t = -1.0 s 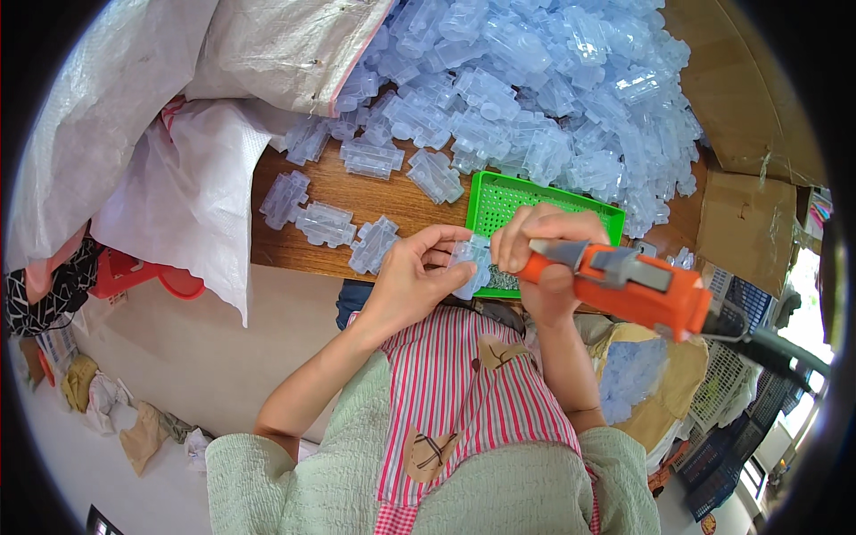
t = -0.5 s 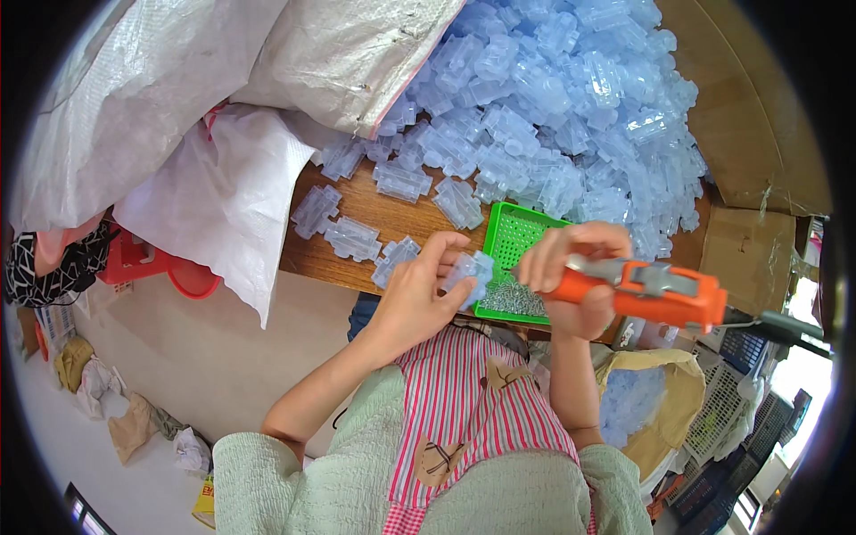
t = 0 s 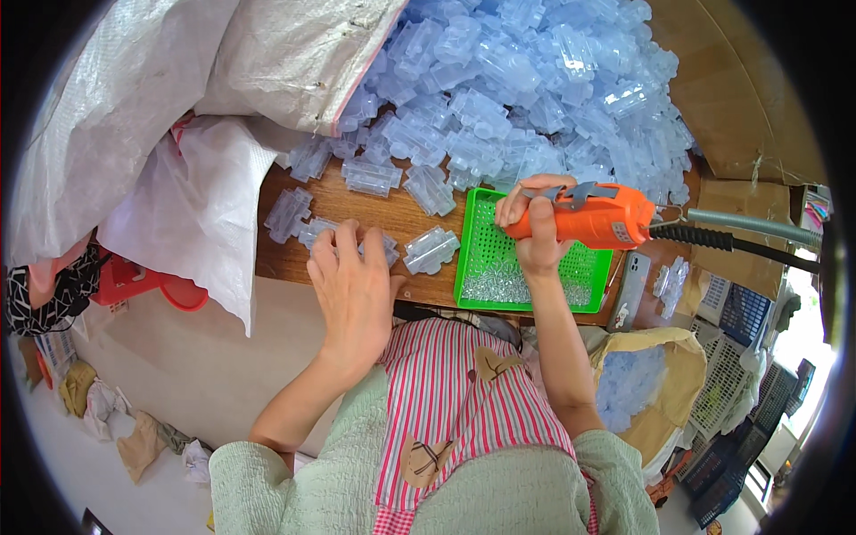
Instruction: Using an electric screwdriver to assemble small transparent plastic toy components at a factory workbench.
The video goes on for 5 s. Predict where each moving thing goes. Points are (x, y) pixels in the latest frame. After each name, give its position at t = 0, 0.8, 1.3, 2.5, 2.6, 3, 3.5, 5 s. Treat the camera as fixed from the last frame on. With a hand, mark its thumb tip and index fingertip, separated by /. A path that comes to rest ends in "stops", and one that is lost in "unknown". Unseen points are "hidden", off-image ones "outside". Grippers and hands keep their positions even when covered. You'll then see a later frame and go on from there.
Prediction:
orange electric screwdriver: (583, 218) (640, 271) (600, 295) (583, 217) (577, 220) (628, 292) (585, 290) (610, 286)
clear bluish plastic toy part: (380, 249) (449, 280) (450, 274) (456, 274) (457, 274) (456, 273) (456, 271) (460, 280)
left hand: (389, 275)/(378, 234) (451, 294)/(448, 253) (450, 284)/(432, 241) (454, 283)/(446, 248) (453, 283)/(447, 246) (456, 278)/(450, 244) (456, 276)/(450, 243) (457, 287)/(457, 255)
right hand: (537, 200)/(528, 180) (620, 270)/(592, 207) (523, 286)/(516, 252) (529, 204)/(524, 183) (527, 206)/(522, 185) (596, 300)/(563, 235) (512, 292)/(499, 248) (584, 295)/(538, 231)

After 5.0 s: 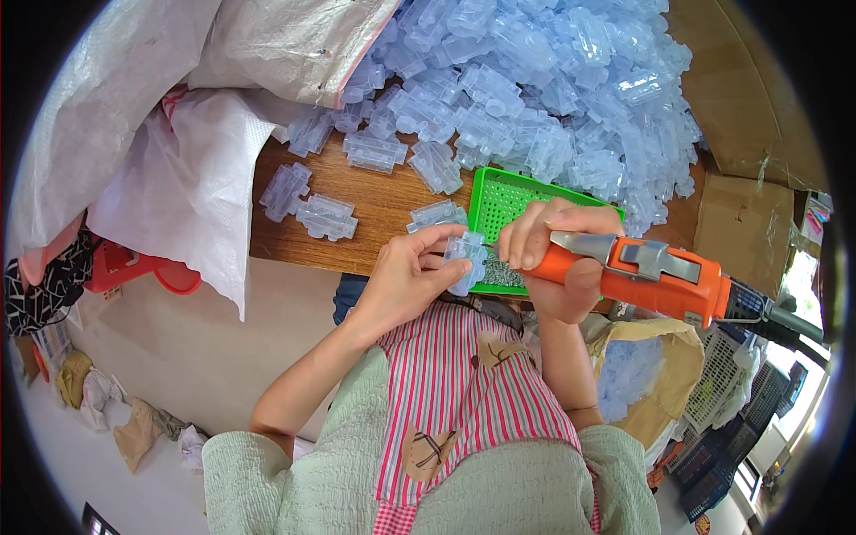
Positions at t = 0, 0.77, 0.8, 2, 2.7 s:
orange electric screwdriver: (629, 274) (590, 294) (586, 292) (676, 298) (684, 309)
clear bluish plastic toy part: (465, 262) (463, 260) (462, 259) (481, 268) (482, 249)
left hand: (461, 269)/(461, 235) (466, 263)/(462, 230) (466, 263)/(462, 230) (477, 273)/(480, 236) (475, 265)/(471, 180)
right hand: (602, 282)/(556, 213) (508, 294)/(504, 237) (499, 293)/(498, 235) (652, 321)/(601, 233) (670, 336)/(636, 241)

